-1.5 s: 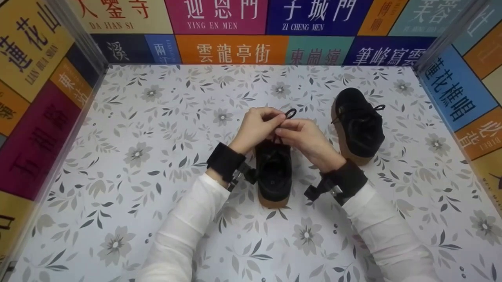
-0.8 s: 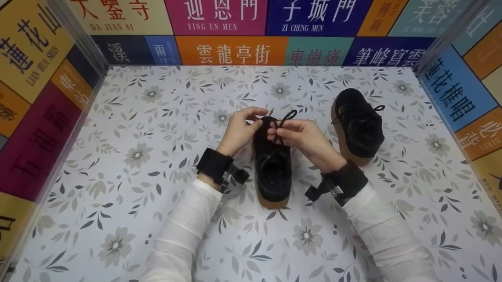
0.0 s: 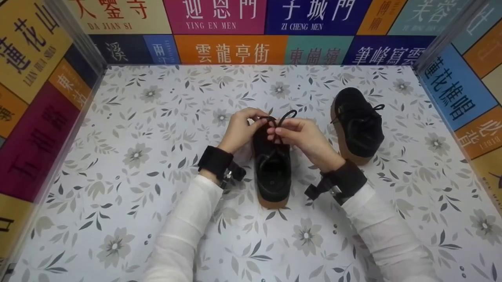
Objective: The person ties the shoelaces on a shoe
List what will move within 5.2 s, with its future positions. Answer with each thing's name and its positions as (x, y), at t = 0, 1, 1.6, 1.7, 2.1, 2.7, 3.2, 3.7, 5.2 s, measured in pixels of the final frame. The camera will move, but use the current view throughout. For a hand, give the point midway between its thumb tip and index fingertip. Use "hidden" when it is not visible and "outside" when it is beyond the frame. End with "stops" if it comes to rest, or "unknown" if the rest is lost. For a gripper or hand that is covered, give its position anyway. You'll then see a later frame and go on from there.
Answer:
left hand: (272, 115) (242, 131) (242, 129) (241, 130) (243, 135) (248, 130) (266, 132) (275, 140) (280, 149)

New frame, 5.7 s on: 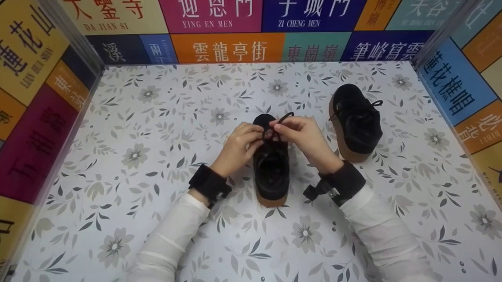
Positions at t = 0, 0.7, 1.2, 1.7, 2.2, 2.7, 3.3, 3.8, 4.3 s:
black shoelace: (271, 134) (272, 135) (270, 134) (270, 136) (270, 140) (269, 145) (269, 148) stops
left hand: (269, 135) (272, 135) (257, 129) (237, 131) (219, 135) (207, 141) (199, 148) (196, 152) (209, 160)
right hand: (278, 123) (280, 124) (281, 124) (285, 123) (292, 129) (300, 136) (305, 143) (307, 145) (303, 143)

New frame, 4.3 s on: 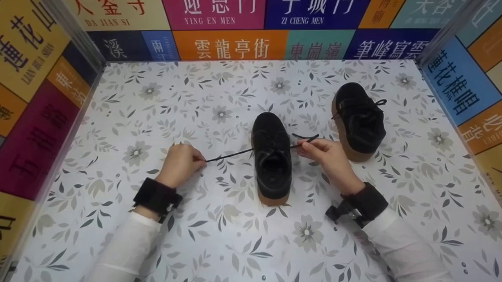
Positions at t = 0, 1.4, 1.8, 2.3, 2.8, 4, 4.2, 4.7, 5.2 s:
black shoelace: (271, 148) (273, 147) (273, 147) (272, 144) (275, 140) (277, 130) stops
left hand: (211, 159) (265, 141) (264, 142) (266, 137) (273, 132) (286, 128) (287, 128) (284, 126) (280, 128)
right hand: (306, 142) (298, 129) (298, 128) (294, 127) (292, 124) (281, 118) (282, 117) (280, 117) (279, 120)

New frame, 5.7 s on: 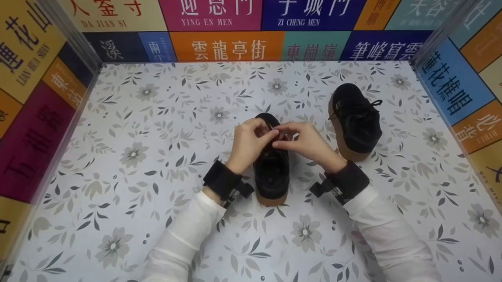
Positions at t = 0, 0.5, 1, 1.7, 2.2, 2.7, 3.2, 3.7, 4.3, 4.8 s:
black shoelace: (272, 133) (271, 135) (270, 134) (263, 136) (260, 136) (261, 139) (261, 140) (263, 140) (264, 139) (269, 138)
left hand: (278, 129) (278, 128) (276, 128) (258, 120) (234, 122) (236, 134) (243, 138) (259, 135) (258, 131) (268, 129)

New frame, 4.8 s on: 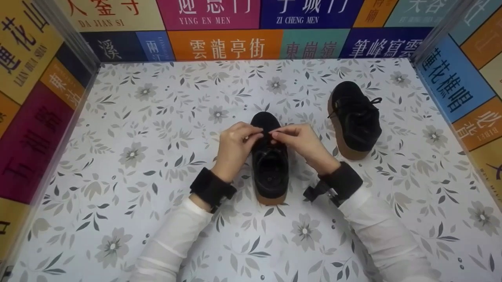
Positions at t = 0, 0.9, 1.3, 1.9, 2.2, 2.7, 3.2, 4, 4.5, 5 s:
left hand: (267, 128) (275, 128) (275, 131) (278, 130) stops

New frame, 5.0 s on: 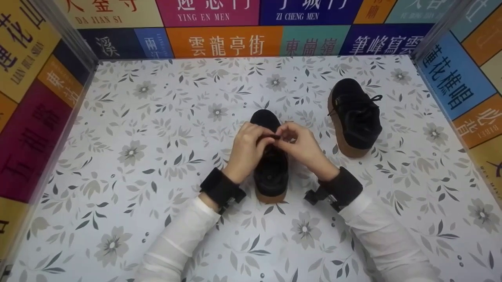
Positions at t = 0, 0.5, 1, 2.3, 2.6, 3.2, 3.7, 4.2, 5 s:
left hand: (279, 132) (278, 131) (279, 131) (279, 135) (276, 136) (272, 136) (263, 136) (260, 136) (255, 139)
right hand: (281, 135) (282, 133) (281, 136) (284, 136) (285, 137) (290, 139) (299, 139) (303, 138) (306, 144)

